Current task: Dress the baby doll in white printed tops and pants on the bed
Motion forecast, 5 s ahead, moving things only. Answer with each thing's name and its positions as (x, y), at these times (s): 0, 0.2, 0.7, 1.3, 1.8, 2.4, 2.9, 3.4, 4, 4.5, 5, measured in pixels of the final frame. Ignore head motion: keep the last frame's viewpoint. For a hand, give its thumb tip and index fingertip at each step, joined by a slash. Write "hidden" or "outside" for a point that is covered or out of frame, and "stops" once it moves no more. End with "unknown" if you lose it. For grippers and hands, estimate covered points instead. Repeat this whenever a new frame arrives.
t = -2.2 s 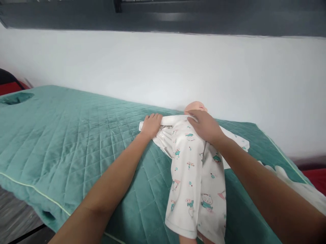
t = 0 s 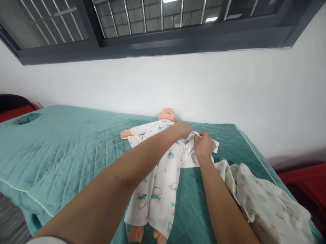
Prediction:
baby doll: (163, 129) (163, 129) (157, 127) (156, 129) (157, 131) (152, 129) (150, 130) (150, 131) (150, 133) stops
white pants with teal prints: (158, 180) (158, 180) (158, 180) (158, 180) (158, 180) (146, 169) (145, 170) (145, 174) (144, 182) stops
left hand: (182, 138)/(185, 136) (185, 138)/(189, 135) (178, 130)/(184, 126) (178, 131)/(182, 128) (177, 132)/(178, 128) (153, 129)/(152, 122) (153, 132)/(153, 124) (153, 134)/(151, 132) (148, 136)/(148, 140) (148, 135)/(148, 135) (147, 135)/(149, 133)
right hand: (198, 135)/(198, 134) (198, 135)/(197, 134) (203, 134)/(202, 134) (205, 131)/(207, 132) (194, 132)/(193, 128) (163, 130)/(167, 123) (155, 132)/(161, 123) (155, 135)/(160, 136) (155, 145)/(160, 150) (157, 142)/(163, 146) (157, 146)/(170, 153)

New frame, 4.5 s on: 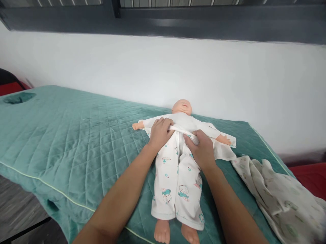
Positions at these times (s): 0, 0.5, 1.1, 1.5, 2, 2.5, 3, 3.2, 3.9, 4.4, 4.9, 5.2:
white pants with teal prints: (178, 173) (177, 173) (177, 174) (177, 174) (179, 165) (179, 171) (179, 173) (178, 173) (177, 174) (177, 176) (178, 179) (179, 179)
left hand: (171, 127)/(172, 126) (170, 126)/(172, 125) (168, 127)/(172, 126) (167, 126)/(170, 125) (169, 121)/(171, 121) (168, 137)/(168, 139) (167, 144)/(164, 148) (165, 143)/(164, 147) (165, 144)/(165, 144) (165, 144)/(165, 146) (167, 153)/(163, 157) (170, 171)/(164, 169)
right hand: (186, 135)/(191, 139) (186, 139)/(201, 147) (188, 150)/(204, 156) (189, 151)/(198, 158) (187, 141)/(196, 149) (189, 142)/(194, 150) (192, 145)/(197, 151) (191, 148)/(201, 156) (186, 154)/(199, 164) (186, 154)/(199, 163) (188, 152)/(195, 161) (193, 155)/(193, 157)

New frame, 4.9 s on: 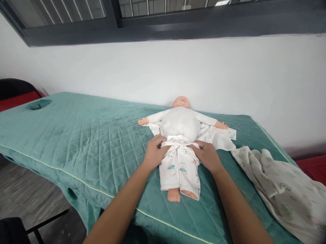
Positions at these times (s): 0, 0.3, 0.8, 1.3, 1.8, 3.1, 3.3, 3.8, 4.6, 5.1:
white pants with teal prints: (180, 167) (180, 167) (179, 173) (180, 177) (180, 183) hidden hidden hidden (139, 157) (146, 141)
left hand: (169, 144)/(166, 148) (172, 159)/(167, 158) (170, 157)/(167, 155) (176, 197)/(168, 163) (167, 194)/(171, 168) unknown
right hand: (189, 144)/(196, 152) (193, 146)/(193, 148) (190, 164)/(195, 174) (194, 163)/(194, 163) (187, 201)/(190, 180) unknown

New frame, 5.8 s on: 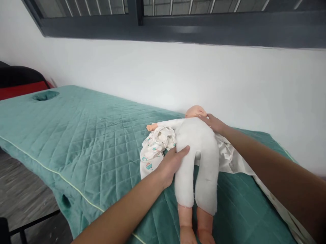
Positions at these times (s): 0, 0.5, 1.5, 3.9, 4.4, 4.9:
baby doll: (196, 136) (187, 126) (124, 108) (125, 115) stops
cream top with faint prints: (285, 213) (285, 213) (285, 213) (285, 213) (285, 213) (248, 196)
left hand: (192, 146)/(192, 147) (177, 128)/(187, 135) (113, 112)/(114, 116) unknown
right hand: (198, 114)/(204, 116) (199, 105)/(204, 107) (148, 100)/(151, 108) unknown

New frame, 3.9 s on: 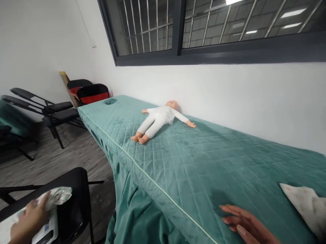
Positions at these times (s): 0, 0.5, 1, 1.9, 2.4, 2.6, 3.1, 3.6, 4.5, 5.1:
cream top with faint prints: (308, 207) (308, 207) (266, 188) (216, 167) (211, 168) (207, 174) (216, 148) (198, 172) (190, 169) (198, 179)
crumpled cream baby pants: hidden hidden hidden hidden hidden (225, 180) (238, 174) (224, 177) (231, 202) (248, 207)

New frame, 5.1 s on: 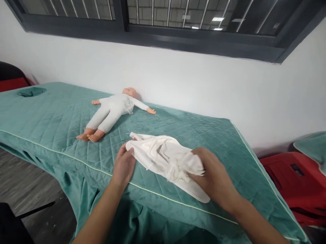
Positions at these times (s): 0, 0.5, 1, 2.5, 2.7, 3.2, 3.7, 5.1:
cream top with faint prints: (158, 157) (170, 162) (171, 162) (183, 154) (184, 140) (184, 142) (169, 145) (166, 160)
crumpled cream baby pants: (187, 165) (294, 165) (248, 157) (251, 167) stops
left hand: (133, 147)/(131, 142) (135, 156)/(128, 148) (137, 157)/(132, 150) (184, 107)/(183, 105) (171, 101)/(173, 102) (138, 97)/(146, 91) (129, 104)/(135, 103) (160, 138)/(157, 134)
right hand: (189, 168)/(190, 157) (294, 162)/(306, 160) (248, 158)/(258, 154) (190, 131)/(193, 135) (215, 120)/(215, 124) (238, 129)/(246, 131) (217, 137)/(218, 142) (176, 143)/(182, 139)

